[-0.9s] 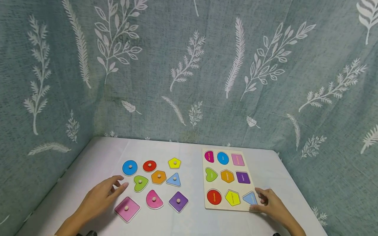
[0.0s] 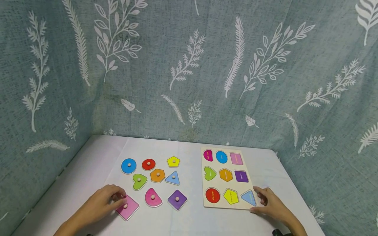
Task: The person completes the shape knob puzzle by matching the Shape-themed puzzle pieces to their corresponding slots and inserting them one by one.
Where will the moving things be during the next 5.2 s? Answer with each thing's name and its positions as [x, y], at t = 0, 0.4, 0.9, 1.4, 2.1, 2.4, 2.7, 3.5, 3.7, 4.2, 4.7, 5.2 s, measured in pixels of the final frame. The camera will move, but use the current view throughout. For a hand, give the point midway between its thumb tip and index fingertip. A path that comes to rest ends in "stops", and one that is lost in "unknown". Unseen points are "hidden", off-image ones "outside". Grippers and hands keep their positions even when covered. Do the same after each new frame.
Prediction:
magenta semicircle puzzle piece: [153, 198] [153, 198] [153, 198] [153, 198] [153, 198] [154, 198] [155, 198] [153, 192] [153, 187] [157, 182] [163, 179] [172, 172]
left hand: [123, 198] [123, 205] [132, 201] [148, 199] [149, 198] [150, 197] [149, 198] [148, 192] [148, 188] [151, 183] [157, 180] [166, 173]

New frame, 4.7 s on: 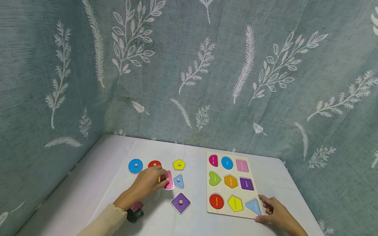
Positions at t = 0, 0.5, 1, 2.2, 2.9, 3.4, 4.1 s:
magenta semicircle puzzle piece: [169, 180] [178, 173] [187, 170] [205, 166] [211, 165] [214, 162] [215, 162]
left hand: [163, 181] [172, 175] [181, 170] [199, 166] [206, 164] [209, 163] [210, 163]

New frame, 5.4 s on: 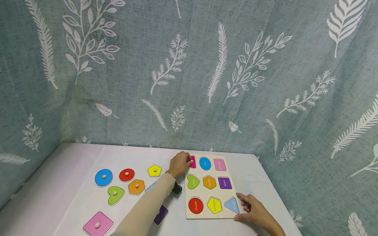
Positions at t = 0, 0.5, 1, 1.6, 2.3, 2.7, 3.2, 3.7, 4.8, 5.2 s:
left hand: [187, 161] [180, 161] [163, 161] [137, 164] [105, 168] [99, 171] [100, 174] [100, 177] stops

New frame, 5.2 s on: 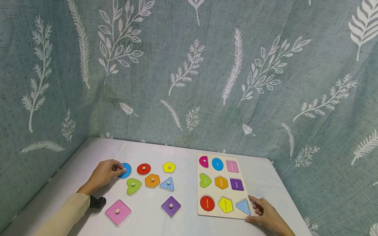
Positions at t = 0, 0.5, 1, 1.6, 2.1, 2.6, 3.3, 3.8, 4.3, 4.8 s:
blue oval puzzle piece: [124, 170] [127, 165] [139, 165] [151, 164] [164, 165] [177, 166] [193, 168] [202, 169] [208, 171] [214, 169]
left hand: [120, 170] [124, 165] [135, 164] [146, 164] [159, 166] [173, 166] [188, 167] [196, 169] [203, 170] [209, 169]

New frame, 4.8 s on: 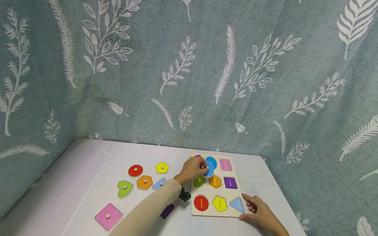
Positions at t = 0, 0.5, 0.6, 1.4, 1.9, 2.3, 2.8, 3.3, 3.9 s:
blue oval puzzle piece: [208, 169] [211, 167] [211, 166] stops
left hand: [203, 168] [205, 166] [205, 165] [207, 163] [208, 161] [207, 161] [202, 157] [189, 157] [165, 165]

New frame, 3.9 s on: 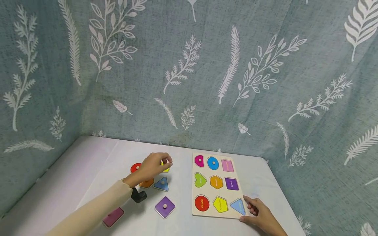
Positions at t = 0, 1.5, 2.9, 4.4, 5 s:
pink square puzzle piece: [113, 216] [113, 216] [112, 214] [147, 191] [159, 186]
left hand: [167, 164] [116, 200] [107, 214] [143, 189] [154, 186]

